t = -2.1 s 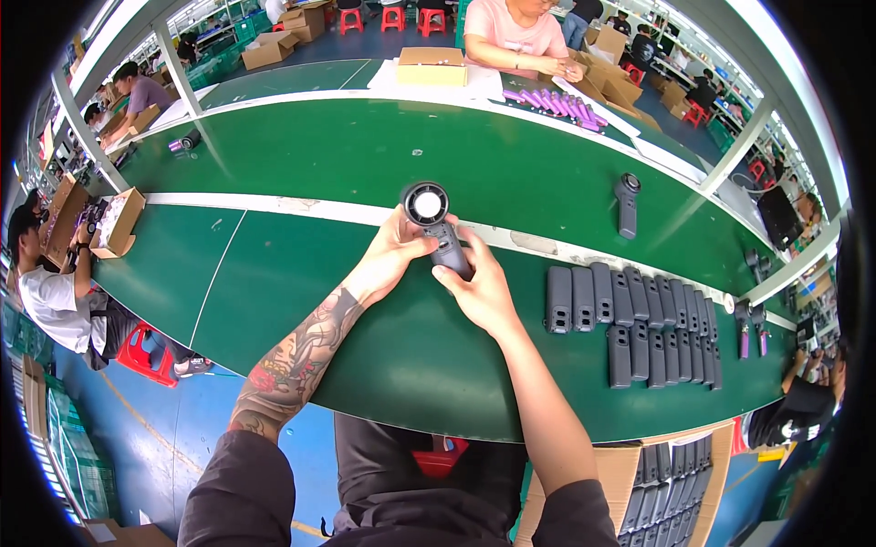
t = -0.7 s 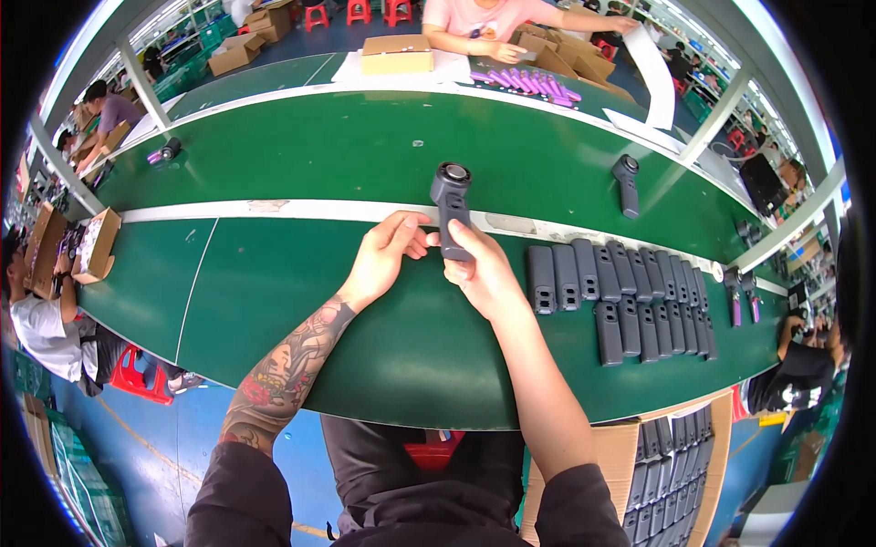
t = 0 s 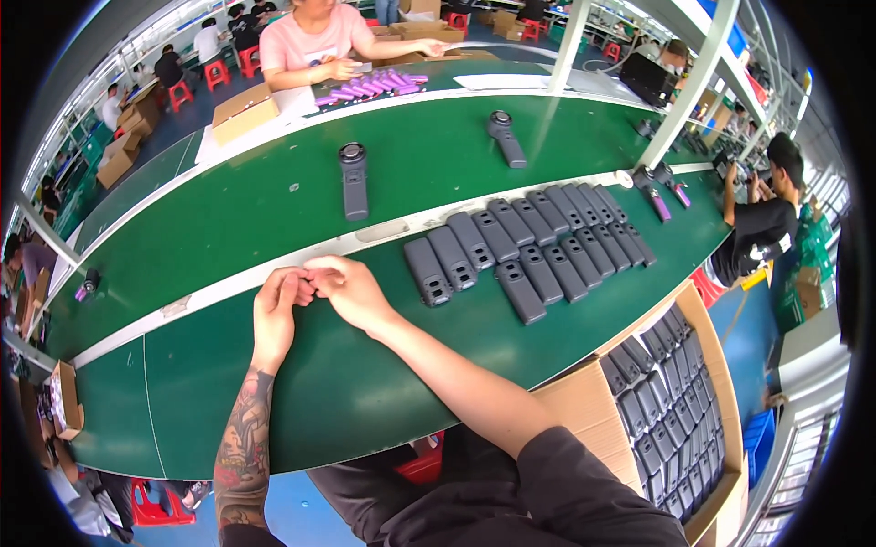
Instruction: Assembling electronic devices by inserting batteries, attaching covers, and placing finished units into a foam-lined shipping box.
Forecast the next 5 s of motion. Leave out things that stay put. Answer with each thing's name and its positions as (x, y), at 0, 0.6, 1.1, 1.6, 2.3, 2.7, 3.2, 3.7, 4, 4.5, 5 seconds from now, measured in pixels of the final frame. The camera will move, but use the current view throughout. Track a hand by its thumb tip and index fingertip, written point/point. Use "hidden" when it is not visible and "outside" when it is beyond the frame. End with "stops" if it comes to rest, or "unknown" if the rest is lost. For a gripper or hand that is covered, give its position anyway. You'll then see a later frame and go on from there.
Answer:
dark gray handle cover: (427, 271) (427, 271) (427, 271) (427, 271) (427, 271) (427, 271) (436, 321) (356, 330) (349, 337) (331, 320) (310, 347)
left hand: (294, 280)/(309, 279) (291, 280)/(302, 282) (285, 291)/(299, 284) (283, 294)/(296, 284) (285, 298)/(299, 283) (309, 305)/(323, 289) (332, 304)/(347, 289) (339, 300)/(354, 287) (339, 303)/(354, 289) (342, 283)/(352, 280) (311, 272)/(325, 270)
right hand: (320, 282)/(311, 269) (315, 282)/(303, 275) (309, 284)/(299, 277) (309, 286)/(299, 278) (334, 266)/(325, 254) (387, 275)/(378, 244) (401, 287)/(379, 258) (384, 296)/(372, 261) (368, 286)/(373, 260) (387, 252)/(382, 234) (361, 304)/(346, 284)

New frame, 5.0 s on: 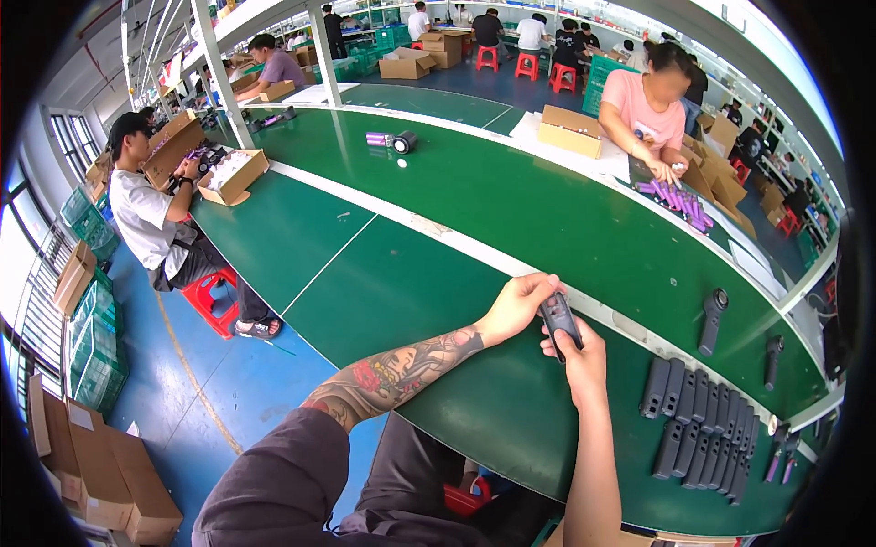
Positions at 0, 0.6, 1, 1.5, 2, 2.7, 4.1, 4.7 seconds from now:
handheld fan body with purple battery: (391, 141) (391, 141) (406, 129) (555, 202) (645, 273) (619, 286) (630, 292) (647, 280)
dark gray handle cover: (561, 325) (566, 306) (555, 280) (580, 286) (600, 293) (562, 305) (583, 308) (625, 286)
left hand: (550, 284)/(557, 292) (424, 171)/(398, 159) (412, 142)/(396, 136) (490, 200)/(500, 195) (509, 216)/(527, 219) (535, 267)/(550, 254) (550, 282)/(561, 277) (548, 291)/(560, 294)
right hand: (561, 336)/(561, 314) (573, 334)/(575, 312) (553, 332)/(559, 307) (555, 303)/(558, 281) (567, 296)/(582, 278) (533, 320)/(554, 292) (562, 308)/(565, 288) (603, 304)/(604, 297)

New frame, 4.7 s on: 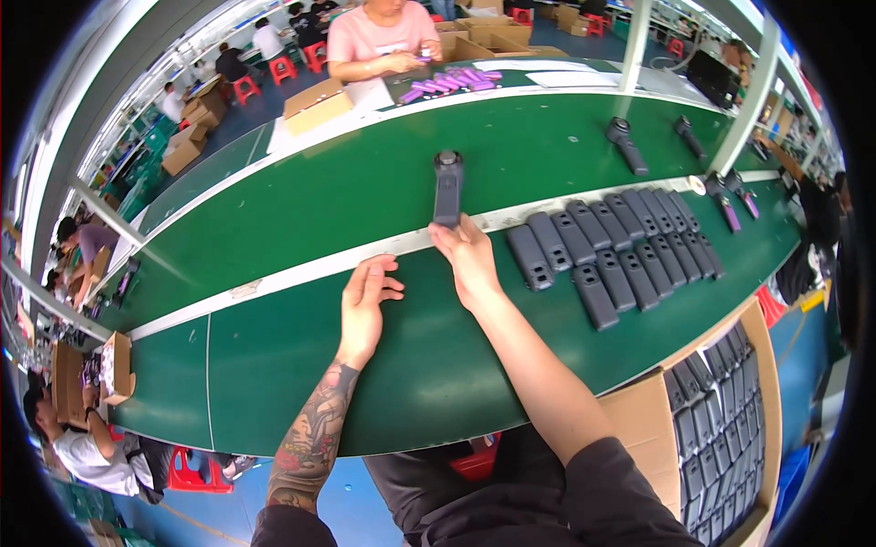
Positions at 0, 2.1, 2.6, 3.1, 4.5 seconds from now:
handheld fan body with purple battery: (448, 189) (594, 141) stops
dark gray handle cover: (446, 200) (601, 150) stops
bunch of dark gray handle covers: hidden (692, 334) (700, 327) (707, 324) (715, 316)
right hand: (441, 231)/(440, 222) (702, 314)/(700, 314) (717, 313)/(716, 304) (716, 311)/(717, 299) (715, 326)/(720, 309)

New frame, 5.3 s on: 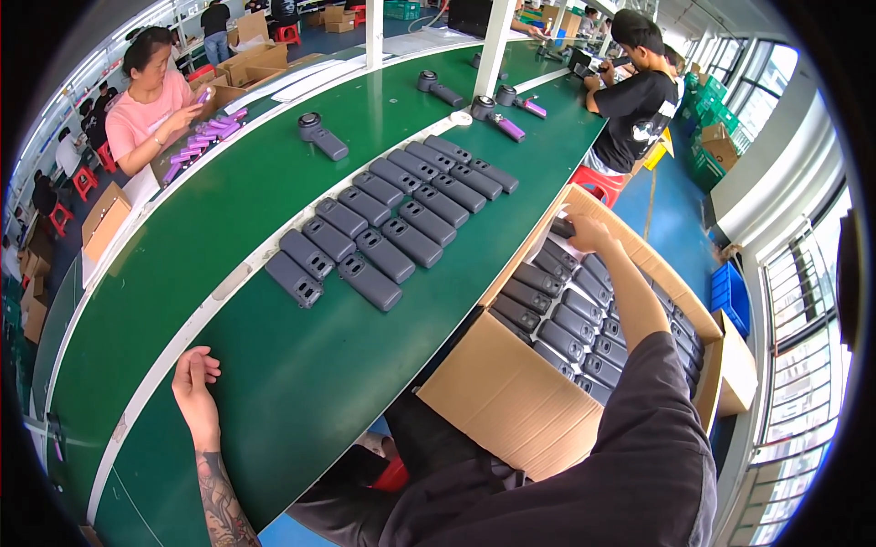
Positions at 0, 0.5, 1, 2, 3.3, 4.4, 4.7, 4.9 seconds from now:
bunch of dark gray handle covers: (564, 228) (554, 237) (553, 238) (552, 242) (244, 340) (259, 341) (254, 344) (239, 332)
left hand: (193, 355)/(207, 352) (198, 356)/(212, 352) (201, 356)/(215, 353) (218, 367)/(229, 358) (283, 356)/(241, 321) (293, 364)/(275, 328) (288, 362)/(269, 324) (287, 365)/(268, 326)
right hand: (567, 247)/(564, 227) (554, 254)/(555, 234) (558, 253)/(562, 233) (553, 256)/(562, 235) (268, 322)/(278, 274) (301, 272)/(299, 246) (311, 279)/(301, 260) (366, 245)/(352, 236)

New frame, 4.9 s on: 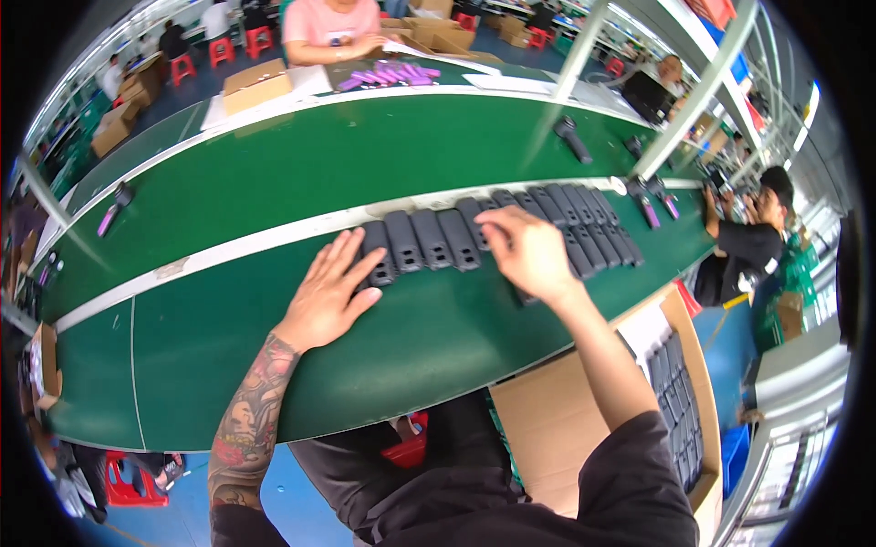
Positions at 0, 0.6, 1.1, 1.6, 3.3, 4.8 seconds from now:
bunch of dark gray handle covers: (602, 341) (593, 336) (583, 331) (583, 331) (576, 328) (562, 332)
left hand: (369, 293)/(372, 252) (337, 273)/(338, 232) (322, 271)/(322, 235) (326, 264)/(325, 230) unknown
right hand: (497, 230)/(489, 217) (603, 342)/(604, 320) (592, 342)/(595, 319) (587, 344)/(592, 323) (582, 343)/(589, 330) (561, 353)/(571, 333)

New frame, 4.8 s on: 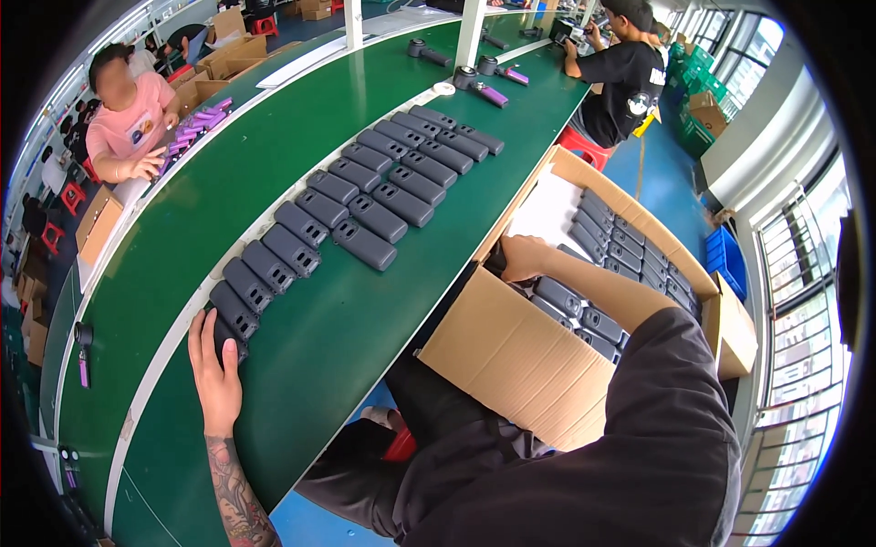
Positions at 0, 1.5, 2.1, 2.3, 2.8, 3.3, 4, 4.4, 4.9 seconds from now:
bunch of dark gray handle covers: (498, 261) (509, 270) (547, 249) (527, 222) (233, 359) (226, 372) (212, 385) (239, 384) (239, 380)
right hand: (509, 281)/(509, 256) (506, 294)/(511, 288) (553, 269)/(534, 251) (533, 229)/(514, 211) (232, 378)/(227, 351) (209, 371)/(212, 333) (213, 361)/(211, 337) (203, 319)/(214, 297) (250, 253)/(244, 264)

